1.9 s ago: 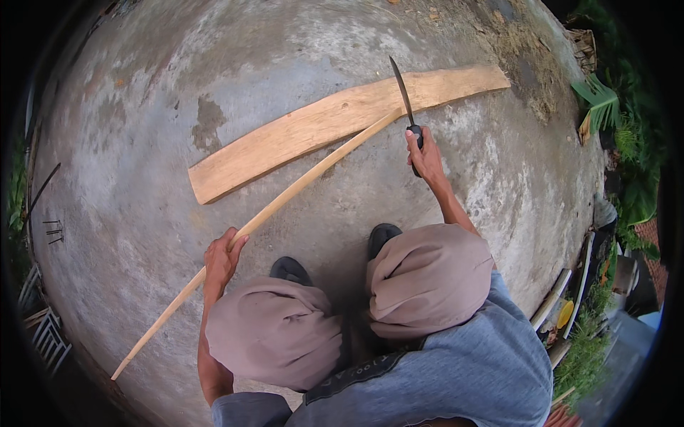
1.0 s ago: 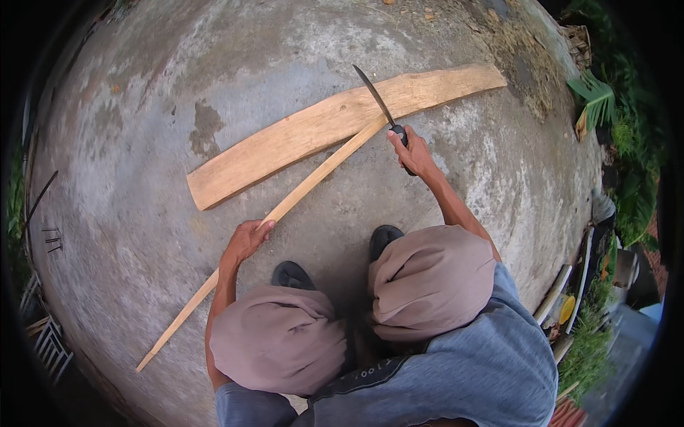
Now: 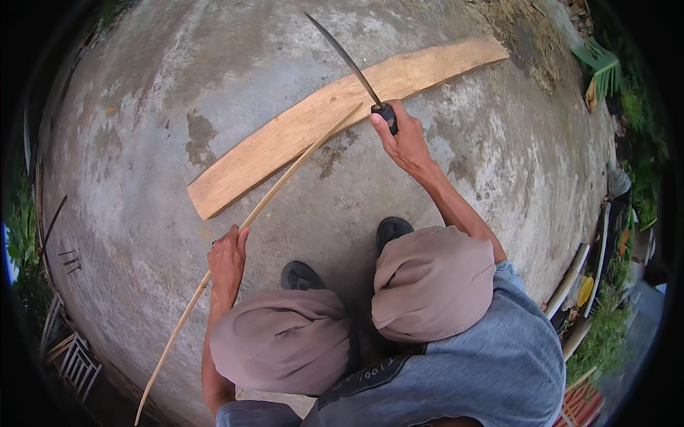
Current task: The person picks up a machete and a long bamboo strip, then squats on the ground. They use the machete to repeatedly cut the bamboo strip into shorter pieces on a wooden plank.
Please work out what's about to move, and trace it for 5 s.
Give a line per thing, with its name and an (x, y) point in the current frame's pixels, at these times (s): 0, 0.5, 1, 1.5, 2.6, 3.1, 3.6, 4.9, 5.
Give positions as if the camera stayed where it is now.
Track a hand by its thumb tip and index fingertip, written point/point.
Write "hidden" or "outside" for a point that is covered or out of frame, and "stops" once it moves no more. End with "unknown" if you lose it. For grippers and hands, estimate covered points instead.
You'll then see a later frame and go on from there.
black-handled machete: (363, 83) (363, 91) (364, 99) (368, 108) (372, 112) (366, 108) (364, 111) (351, 109) (356, 115)
long thin bamboo strip: (247, 223) (251, 222) (247, 218) (253, 223) (255, 223) (257, 224) (258, 227) (268, 241) (268, 239)
left hand: (246, 233)/(237, 229) (248, 232)/(240, 233) (244, 227)/(236, 235) (247, 232)/(238, 237) (252, 232)/(244, 235) (252, 235)/(244, 237) (255, 233)/(249, 237) (268, 247)/(261, 252) (269, 247)/(261, 249)
right hand: (372, 117)/(384, 114) (371, 120)/(383, 124) (373, 121)/(390, 130) (377, 130)/(389, 135) (376, 127)/(389, 133) (372, 126)/(385, 130) (373, 131)/(388, 135) (360, 140)/(377, 141) (364, 141)/(381, 142)

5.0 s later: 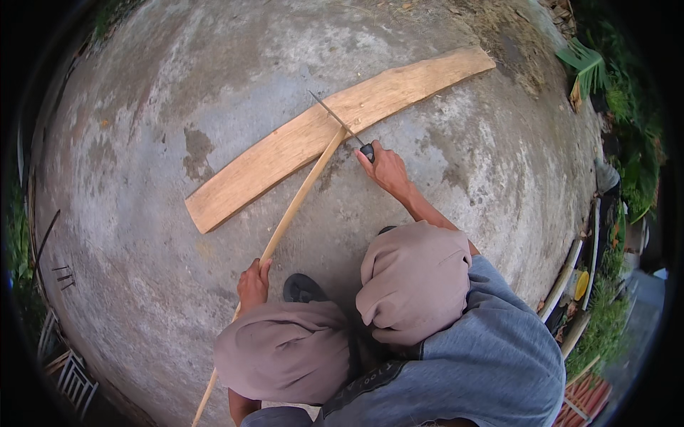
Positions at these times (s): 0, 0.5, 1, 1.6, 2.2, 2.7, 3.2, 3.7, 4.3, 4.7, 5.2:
black-handled machete: (348, 130) (348, 131) (347, 124) (354, 134) (349, 135) (333, 144) (345, 135) (345, 131) (351, 141) (334, 143) (334, 137)
long thin bamboo strip: (266, 256) (267, 257) (269, 257) (264, 255) (260, 249) (247, 247) (247, 245) (250, 245) (237, 245) stops
left hand: (268, 263)/(260, 267) (268, 264)/(261, 269) (269, 266)/(262, 274) (265, 262)/(257, 265) (258, 257)/(254, 240) (244, 256)/(242, 240) (244, 253)/(242, 237) (245, 252)/(244, 238) (230, 258)/(228, 239) (231, 260)/(229, 242) (232, 260)/(230, 244)

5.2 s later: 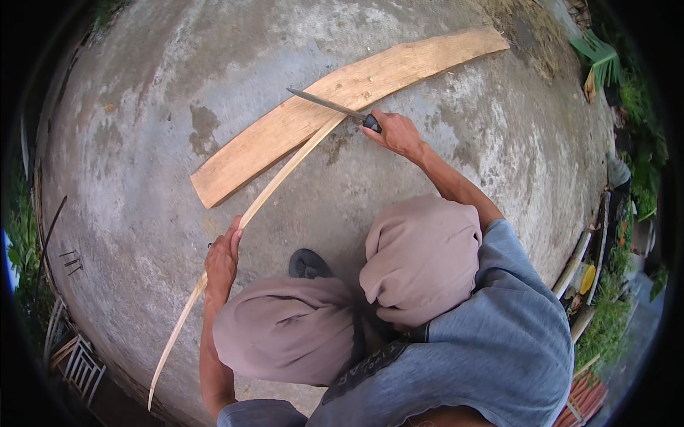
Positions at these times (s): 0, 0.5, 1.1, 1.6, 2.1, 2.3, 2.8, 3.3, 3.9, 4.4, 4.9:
black-handled machete: (344, 110) (347, 118) (354, 106) (348, 116) (355, 110) (359, 113) (351, 110) (334, 115) (343, 111) (350, 116) (355, 109)
long thin bamboo strip: (243, 223) (242, 224) (249, 224) (249, 223) (257, 223) (258, 225) (262, 230) (258, 232) (261, 232) (270, 206) (267, 229)
left hand: (237, 234)/(236, 218) (239, 233)/(238, 216) (244, 235)/(242, 218) (244, 235)/(242, 218) (250, 230)/(252, 220) (251, 229)/(258, 236) (253, 237)/(259, 249) (250, 241)/(252, 249) (253, 240)/(256, 248) (274, 173)/(263, 165) (255, 273)/(240, 265)
right hand: (364, 131)/(379, 123) (367, 135)/(381, 128) (372, 131)/(386, 129) (369, 135)/(383, 128) (369, 129)/(383, 129) (362, 128)/(374, 141) (354, 130)/(369, 130) (350, 139)/(366, 137) (352, 136)/(368, 137) (363, 139)/(380, 137) (362, 134)/(379, 132)

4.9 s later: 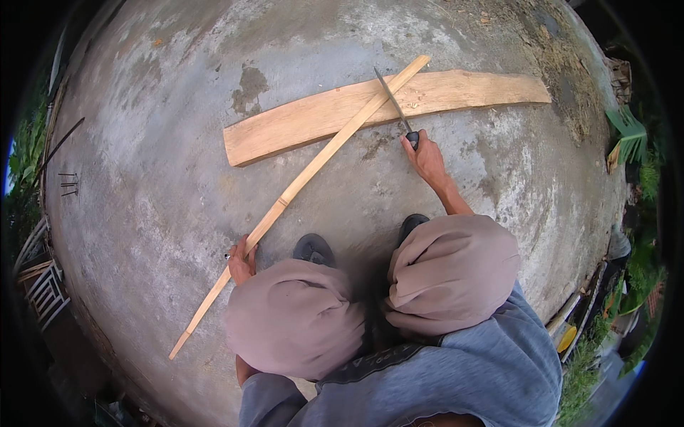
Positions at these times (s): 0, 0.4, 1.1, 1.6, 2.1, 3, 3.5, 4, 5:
black-handled machete: (401, 114) (377, 123) (358, 153) (406, 129) (355, 123) (353, 123) (350, 124) (355, 131) (365, 113)
long thin bamboo strip: (280, 206) (306, 164) (304, 171) (297, 181) (298, 169) (316, 153) (323, 148) (323, 157) (324, 155)
left hand: (255, 247)/(243, 235) (295, 188)/(282, 171) (305, 180)/(298, 165) (301, 185)/(295, 169) (301, 184)/(288, 161) (312, 166)/(300, 159) (324, 155)/(317, 153) (310, 181)/(303, 165) (318, 163)/(310, 173)
right hand: (401, 140)/(416, 142) (387, 152)/(401, 147) (372, 179)/(385, 174) (397, 148)/(399, 158) (355, 143)/(357, 154) (362, 144)/(363, 158) (361, 150)/(375, 146) (365, 155)/(377, 156) (373, 137)/(388, 142)

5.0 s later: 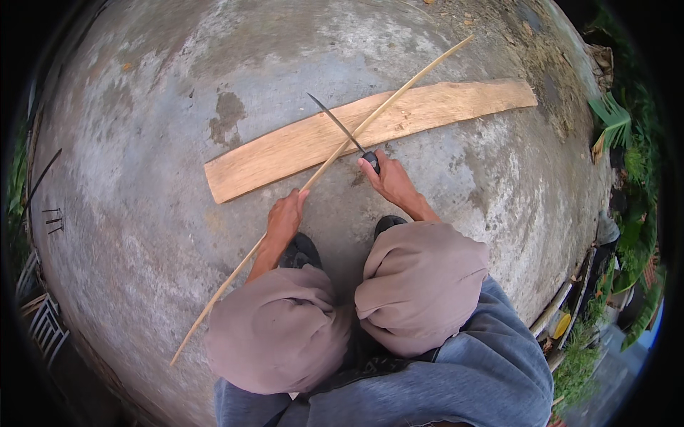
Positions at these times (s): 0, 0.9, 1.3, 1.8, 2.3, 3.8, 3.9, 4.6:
black-handled machete: (351, 137) (350, 129) (345, 139) (349, 138) (359, 126) (349, 133) (348, 143) (360, 137)
right hand: (361, 163)/(375, 165) (361, 159)/(374, 165) (356, 163)/(371, 164) (360, 162)/(374, 164) (369, 159)/(374, 161) (359, 166)/(374, 162) (360, 168)/(377, 164) (365, 151)/(368, 177)

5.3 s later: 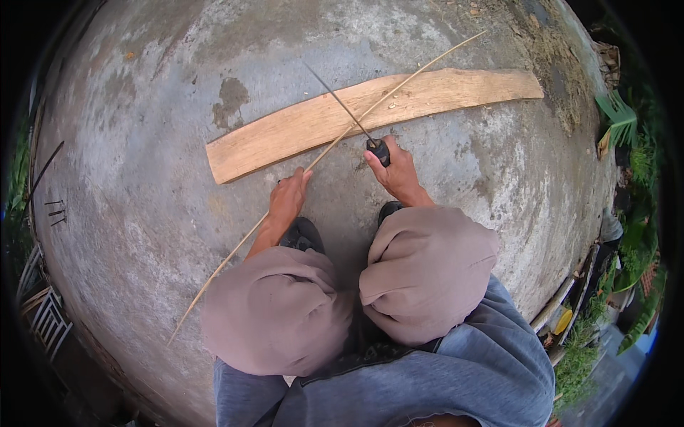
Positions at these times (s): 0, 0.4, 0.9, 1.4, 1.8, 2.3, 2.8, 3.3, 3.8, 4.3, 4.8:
black-handled machete: (355, 121) (370, 105) (385, 101) (380, 102) (368, 117) (353, 124) (354, 122) (354, 127) (356, 125) (369, 106) (356, 120)
right hand: (362, 152)/(378, 153) (368, 145)/(377, 154) (374, 134)/(377, 143) (374, 136)/(378, 146) (373, 135)/(376, 157) (362, 147)/(375, 159) (365, 145)/(376, 159) (361, 146)/(379, 164) (364, 146)/(378, 154) stops

